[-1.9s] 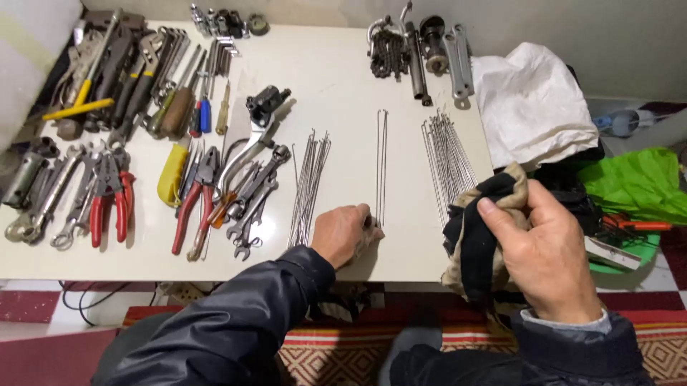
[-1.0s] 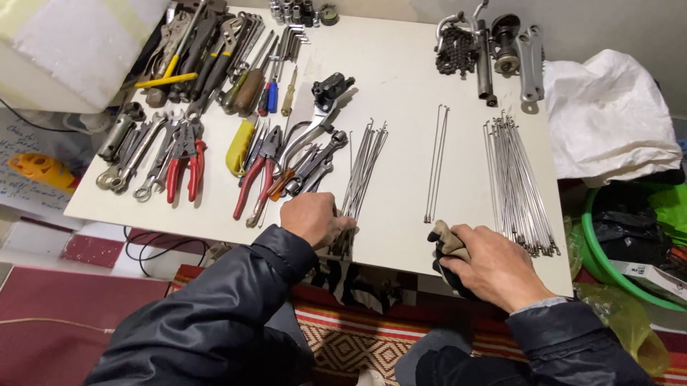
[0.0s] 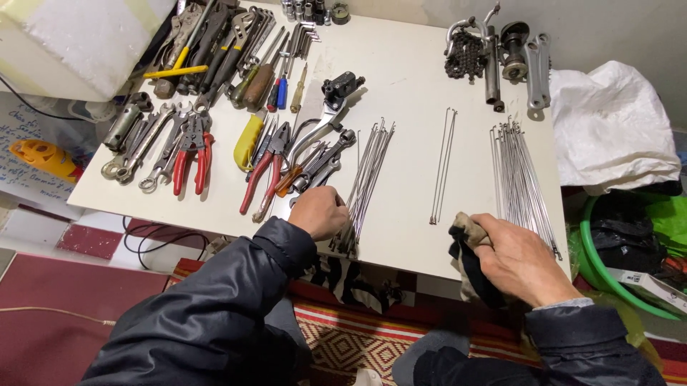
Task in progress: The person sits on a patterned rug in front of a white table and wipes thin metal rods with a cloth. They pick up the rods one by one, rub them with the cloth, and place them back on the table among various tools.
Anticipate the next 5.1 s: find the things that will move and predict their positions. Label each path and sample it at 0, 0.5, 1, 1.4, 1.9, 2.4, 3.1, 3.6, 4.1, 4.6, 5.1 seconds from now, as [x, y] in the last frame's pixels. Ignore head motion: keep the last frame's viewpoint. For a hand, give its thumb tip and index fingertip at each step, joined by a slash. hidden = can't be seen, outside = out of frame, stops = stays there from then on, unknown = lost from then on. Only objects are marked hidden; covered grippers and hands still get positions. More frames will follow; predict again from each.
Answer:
black and beige cloth: [469, 253] [431, 234] [427, 228] [485, 187] [487, 185] [432, 218] [448, 211] [463, 220] [411, 297] [439, 276] [466, 231]
thin metal spoke: [359, 182] [400, 165] [447, 175] [462, 202] [460, 201] [446, 185] [453, 195] [456, 236] [431, 241] [443, 252] [441, 260]
left hand: [341, 208]/[339, 216] [384, 217]/[381, 219] [405, 234]/[409, 232] [405, 256]/[400, 263] [401, 252]/[392, 257] [402, 247]/[401, 250] [409, 251]/[406, 254] [404, 325]/[400, 328] [385, 332]/[388, 337] [388, 323]/[390, 329] [386, 339]/[387, 342]
right hand: [484, 244]/[472, 239] [439, 213]/[425, 207] [423, 201]/[421, 190] [505, 157]/[502, 155] [512, 154]/[509, 144] [433, 204]/[426, 196] [464, 182]/[457, 177] [488, 180]/[488, 176] [410, 274]/[401, 263] [449, 242]/[441, 225] [493, 192]/[495, 182]

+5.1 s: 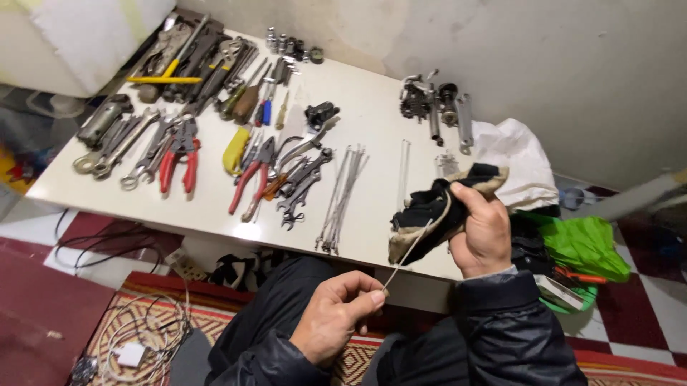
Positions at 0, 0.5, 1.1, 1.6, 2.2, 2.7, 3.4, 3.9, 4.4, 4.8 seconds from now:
black and beige cloth: [438, 212] [399, 234] [399, 244] [418, 234] [435, 223] [423, 233] hidden hidden hidden [381, 304]
thin metal spoke: [423, 232] [400, 220] [413, 204] [413, 230] [419, 234] [418, 239] hidden hidden hidden [354, 239]
left hand: [383, 295]/[383, 298] [371, 270]/[370, 274] [378, 266]/[383, 268] [373, 286]/[373, 290] [379, 288]/[379, 291] [386, 292]/[386, 293] [382, 230]/[392, 223] [369, 229]/[377, 218] [367, 226]/[373, 217] [352, 220]/[350, 217]
right hand: [456, 183]/[456, 177] [405, 209]/[399, 201] [396, 232]/[392, 224] [427, 208]/[422, 202] [447, 199]/[446, 192] [433, 209]/[432, 200] unknown

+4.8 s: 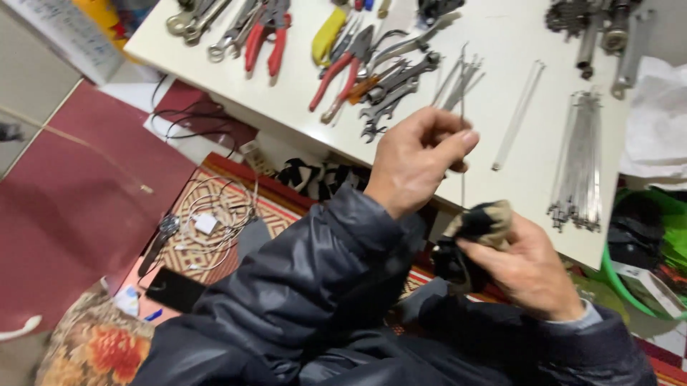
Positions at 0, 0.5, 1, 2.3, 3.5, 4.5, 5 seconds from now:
black and beige cloth: [470, 244] [476, 257] [508, 227] [487, 232] [677, 218] [642, 209] [634, 211]
thin metal spoke: [463, 161] [481, 155] [481, 158] [443, 108] [552, 104] [552, 113] [552, 113]
left hand: [474, 135]/[469, 132] [468, 105]/[475, 96] [472, 138]/[469, 121] [476, 177]/[464, 161] [516, 133]/[513, 128] [429, 144]/[411, 142] [417, 141]/[408, 147]
right hand: [462, 242]/[457, 229] [470, 243]/[467, 226] [518, 206]/[511, 187] [483, 213]/[486, 195] outside [664, 182]/[670, 172] [661, 185]/[665, 175]

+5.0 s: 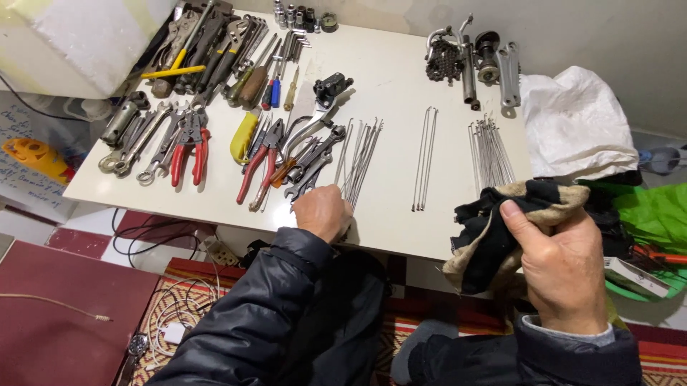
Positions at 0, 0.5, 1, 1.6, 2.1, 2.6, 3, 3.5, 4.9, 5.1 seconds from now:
black and beige cloth: [499, 231] [552, 224] [559, 224] [433, 236] [489, 210] [450, 232] [507, 203] [458, 224] [435, 245] [444, 237]
thin metal spoke: [340, 169] [344, 171] [341, 180] [442, 173] [487, 221] [482, 181] [481, 231] [475, 204] [452, 192] [443, 188]
left hand: [339, 204]/[334, 210] [340, 200]/[330, 210] [337, 200]/[335, 209] [406, 242]/[412, 236] [425, 284]/[421, 290] [420, 245]/[417, 240] [417, 289]/[414, 290] [418, 272]/[426, 277] [400, 268]/[408, 271] [394, 266]/[402, 267]
right hand: [507, 204]/[510, 193] [582, 191]/[591, 183] [597, 193]/[603, 182] [445, 214]/[437, 198] [510, 176]/[519, 165] [451, 208]/[459, 192] [542, 170]/[556, 156] [485, 195]/[487, 174] [437, 229]/[429, 207] [463, 213]/[453, 199]

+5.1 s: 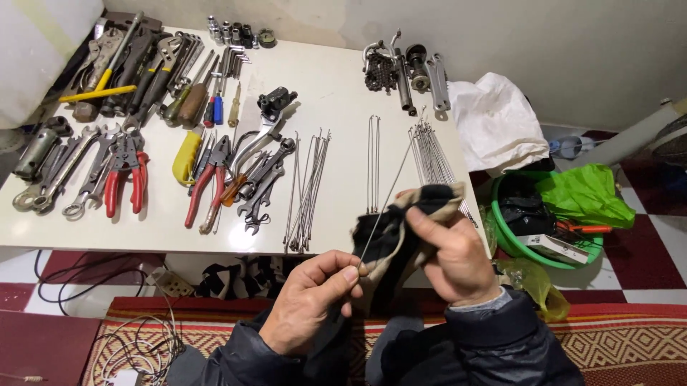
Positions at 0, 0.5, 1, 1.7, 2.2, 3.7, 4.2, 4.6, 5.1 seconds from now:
black and beige cloth: [397, 236] [398, 236] [390, 235] [425, 219] [430, 216] [409, 230] [404, 241] [394, 256] [381, 275]
thin metal spoke: [391, 191] [392, 195] [395, 195] [424, 225] [422, 233] [408, 222] [408, 206] [385, 214] [345, 184]
left hand: [354, 270]/[363, 270] [357, 273]/[363, 275] [364, 275]/[369, 279] [381, 302]/[381, 306] [384, 314]/[386, 317] [374, 302]/[373, 306] [379, 262]/[376, 263] [387, 211]/[385, 201] [358, 182]/[349, 180]
right hand: [411, 212]/[401, 200] [412, 207]/[404, 198] [395, 220]/[394, 199] [436, 193]/[446, 181] [448, 192]/[458, 175] [424, 208]/[433, 192] [397, 227]/[405, 208] [378, 257]/[387, 222] [365, 274]/[365, 244]

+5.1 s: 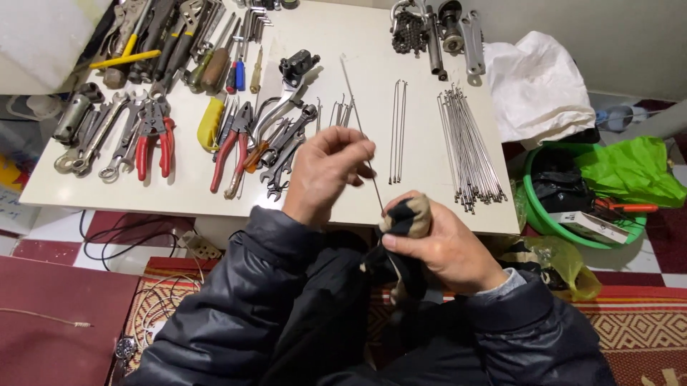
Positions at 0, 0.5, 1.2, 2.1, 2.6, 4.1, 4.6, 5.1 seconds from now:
black and beige cloth: [399, 242] [402, 245] [415, 228] [420, 228] [397, 227] [413, 227] [412, 225] [438, 212]
thin metal spoke: [365, 148] [359, 154] [326, 141] [341, 205] [380, 221] [393, 225] [397, 221] [433, 202]
left hand: [379, 145]/[369, 144] [362, 132]/[353, 133] [319, 119]/[315, 120] [330, 198]/[325, 198] [367, 232]/[366, 242] [385, 238]/[372, 257] [389, 236]/[377, 251] [360, 251]/[362, 244]
right hand: [383, 240]/[384, 211] [383, 241]/[384, 216] [412, 188]/[410, 188] [400, 223]/[399, 198] [397, 202]/[403, 184] [412, 200]/[410, 185] [413, 197]/[415, 185] [454, 176]/[457, 163]

